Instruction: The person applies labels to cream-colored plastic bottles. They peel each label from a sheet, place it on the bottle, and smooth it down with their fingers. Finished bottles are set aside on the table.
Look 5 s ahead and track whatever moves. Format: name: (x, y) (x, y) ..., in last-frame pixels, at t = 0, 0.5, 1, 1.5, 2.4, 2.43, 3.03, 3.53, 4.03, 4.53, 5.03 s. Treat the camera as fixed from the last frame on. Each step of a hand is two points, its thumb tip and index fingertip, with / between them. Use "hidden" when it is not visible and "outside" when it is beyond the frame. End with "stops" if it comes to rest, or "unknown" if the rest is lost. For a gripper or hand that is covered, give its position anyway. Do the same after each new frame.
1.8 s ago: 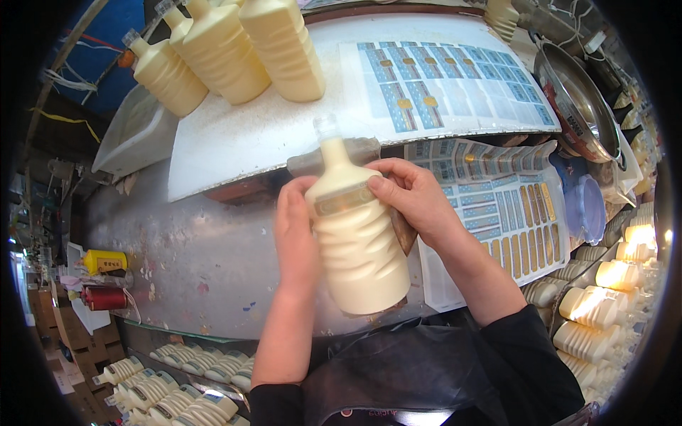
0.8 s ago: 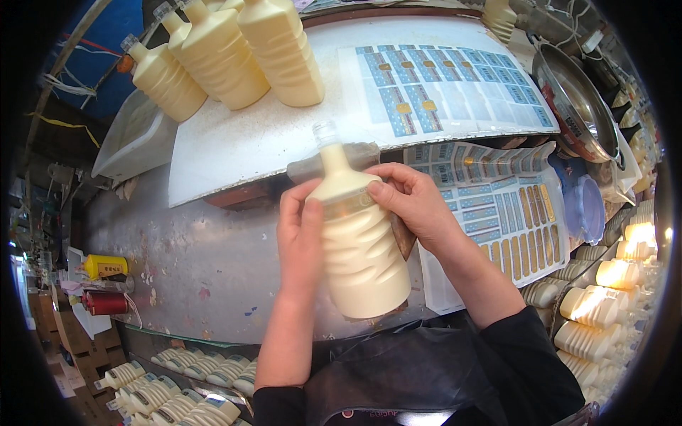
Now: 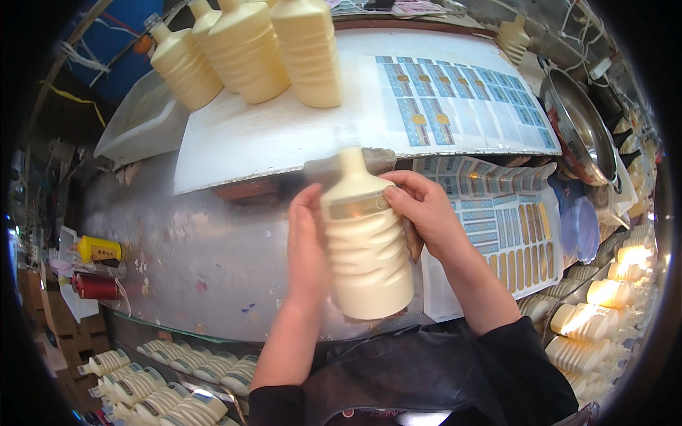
cream ribbed bottle: (364, 243) (372, 240) (364, 243) (365, 242) (364, 241) (364, 241) (362, 244) (366, 243) (373, 247) (377, 242) (372, 255)
brown flat scraper card: (412, 239) (431, 229) (414, 272) (408, 251) (400, 149) (385, 150) (395, 155) (395, 168) (370, 154) (391, 158) (345, 152)
left hand: (314, 205)/(319, 188) (373, 238)/(319, 195) (347, 239)/(323, 193) (323, 197)/(327, 185) (295, 190)/(331, 185) (300, 190)/(332, 185) (312, 200)/(334, 189) (321, 206)/(340, 191) (317, 207)/(348, 186) (346, 201)/(346, 189) (327, 205)/(345, 188)
right hand: (385, 191)/(377, 181) (415, 181)/(390, 184) (400, 216)/(384, 192) (377, 197)/(366, 186) (400, 150)/(398, 134) (389, 156)/(388, 134) (400, 166)/(407, 132) (400, 171)/(401, 140) (372, 170)/(376, 129) (404, 163)/(407, 131) (363, 172)/(362, 132)

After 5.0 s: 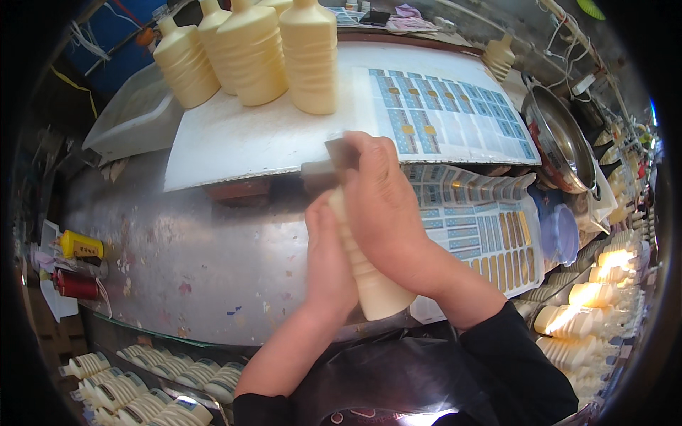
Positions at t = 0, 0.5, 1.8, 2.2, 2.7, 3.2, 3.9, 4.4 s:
cream ribbed bottle: (362, 256) (364, 246) (357, 240) (347, 237) (350, 199) (356, 238) (350, 236) (348, 238)
brown flat scraper card: (341, 155) (362, 158) (395, 174) (358, 210) (382, 206) (398, 202) (411, 197) hidden
left hand: (320, 206)/(337, 192) (322, 202)/(340, 192) (364, 258)/(315, 207) (370, 252)/(311, 208) (359, 252)/(313, 210) (368, 258)/(309, 198) (359, 284)/(307, 234) (357, 289)/(305, 243)
right hand: (357, 175)/(357, 137) (371, 172)/(371, 136) (399, 187)/(406, 157) (375, 251)/(363, 231) (324, 245)/(321, 228) (406, 196)/(410, 177) (426, 189)/(419, 181) (429, 167)/(423, 145)

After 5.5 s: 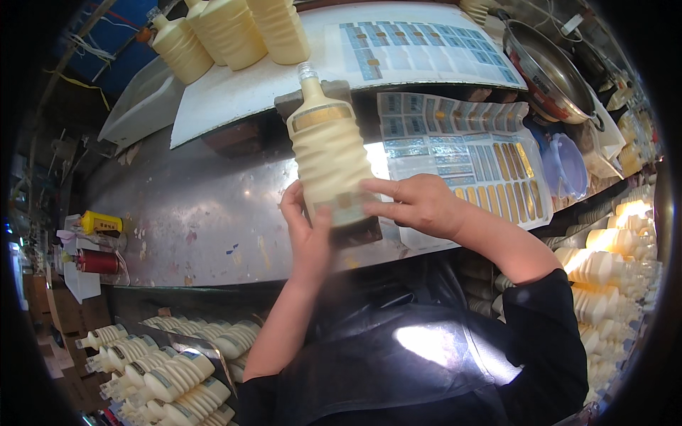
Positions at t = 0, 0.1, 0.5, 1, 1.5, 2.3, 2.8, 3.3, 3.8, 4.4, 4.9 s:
brown flat scraper card: hidden (412, 231) (395, 245) (396, 245) (391, 239) (394, 248) (397, 251) (399, 248) (404, 247) (407, 247) (396, 257)
left hand: (323, 203)/(301, 182) (311, 202)/(298, 179) (321, 197)/(300, 177) (315, 201)/(301, 180) (327, 199)/(298, 176) (338, 199)/(300, 177) (307, 206)/(298, 180) (304, 203)/(304, 181) (322, 217)/(304, 188) (348, 230)/(307, 191) (307, 225)/(304, 186)
right hand: (391, 213)/(376, 208) (392, 209)/(381, 194) (362, 194)/(360, 182) (365, 193)/(360, 179) (361, 184)/(373, 165) (358, 201)/(365, 181) (363, 200)/(367, 178) (365, 198)/(366, 174) (379, 193)/(369, 179) (384, 197)/(369, 181) (374, 198)/(362, 177)

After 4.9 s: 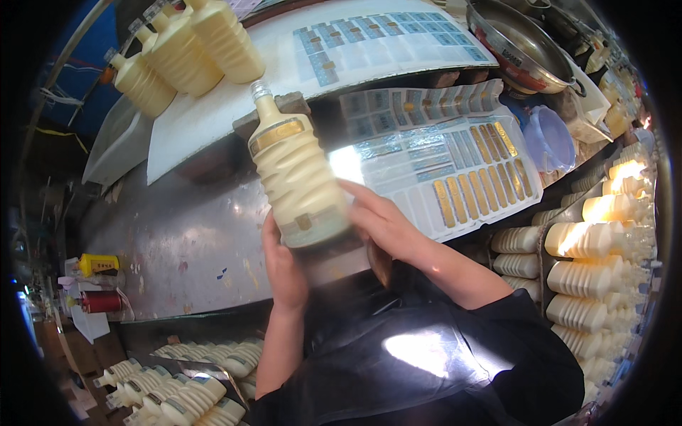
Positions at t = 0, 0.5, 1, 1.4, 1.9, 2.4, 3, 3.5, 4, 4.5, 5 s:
brown flat scraper card: (379, 262) (379, 257) (379, 256) (387, 252) (379, 258) (313, 229) (356, 199) (349, 222) (340, 251) (341, 229) (331, 235)
wide blue label with gold seal: (309, 225) (317, 222) (317, 223) (318, 221) (307, 225) (315, 223) (324, 220) (338, 210) (339, 209) (318, 223) (324, 220)
left hand: (282, 245)/(278, 204) (291, 221)/(277, 204) (286, 221)/(278, 204) (299, 234)/(273, 208) (315, 233)/(274, 209) (296, 224)/(269, 205) (323, 236)/(277, 209) (327, 226)/(288, 203) (329, 230)/(290, 204) (323, 235)/(282, 206) (296, 213)/(275, 200)
right hand: (347, 206)/(334, 186) (331, 214)/(330, 200) (338, 208)/(333, 196) (354, 200)/(333, 189) (361, 198)/(340, 190) (325, 224)/(318, 202) (363, 205)/(358, 188) (338, 264)/(320, 255) (333, 254)/(324, 239) (348, 221)/(352, 196) (339, 230)/(338, 206)

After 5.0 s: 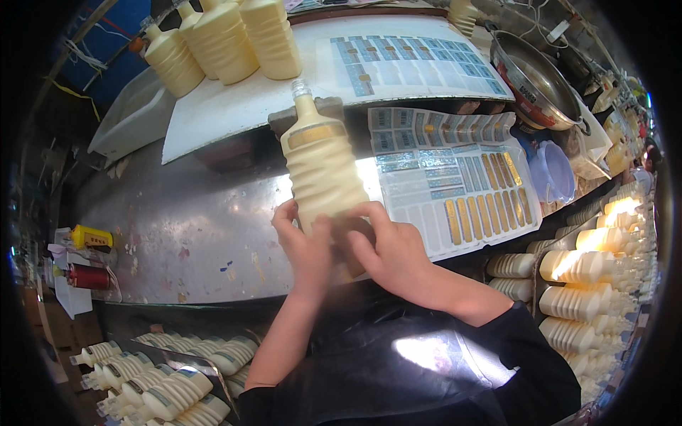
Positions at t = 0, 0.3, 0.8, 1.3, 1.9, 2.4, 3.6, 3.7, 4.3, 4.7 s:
brown flat scraper card: (350, 239) (385, 226) (376, 231) (359, 237) (328, 151) (348, 127) (461, 272) (460, 274) hidden hidden
left hand: (315, 215)/(293, 200) (305, 219)/(293, 200) (309, 219)/(291, 201) (312, 219)/(293, 201) (312, 221)/(299, 204) (339, 242)/(309, 211) (332, 240)/(334, 208) (336, 240)/(335, 209) (401, 259)/(412, 250) (394, 262)/(402, 253)
right hand: (358, 235)/(360, 212) (390, 216)/(393, 201) (381, 222)/(384, 205) (366, 229)/(367, 209) (339, 141)/(341, 126) (356, 140)/(352, 122) (458, 233)/(457, 226) (458, 242)/(457, 233) (429, 223)/(428, 207) (403, 265)/(406, 241)

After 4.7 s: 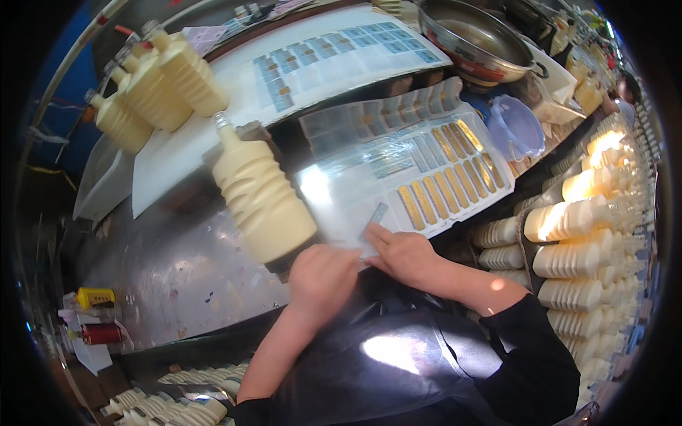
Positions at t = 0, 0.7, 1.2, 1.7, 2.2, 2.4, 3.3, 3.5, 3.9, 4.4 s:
brown flat scraper card: hidden (378, 272) (325, 232) (304, 195) (306, 183) (306, 194) (302, 191) (302, 192) (302, 196) (303, 190)
narrow blue label strip: (375, 219) (328, 216) (253, 192) (250, 171) (253, 171) (252, 171) (253, 171) (256, 170) (255, 172) (260, 175)
left hand: (352, 263)/(355, 253) (340, 231)/(321, 216) (239, 193)/(244, 192) (224, 180)/(223, 174) (224, 178)/(228, 172) (230, 174)/(229, 167) (227, 177)/(231, 170) (234, 176)/(230, 168) (233, 180)/(232, 169) (225, 179)/(232, 172)
right hand: (373, 261)/(371, 237) (346, 220)/(335, 221) (272, 200)/(269, 199) (268, 159)/(276, 164) (274, 136)/(275, 152) (268, 153)/(275, 157) (272, 148)/(277, 155) (272, 150)/(277, 154) (273, 152)/(279, 156) (275, 144)/(279, 144)

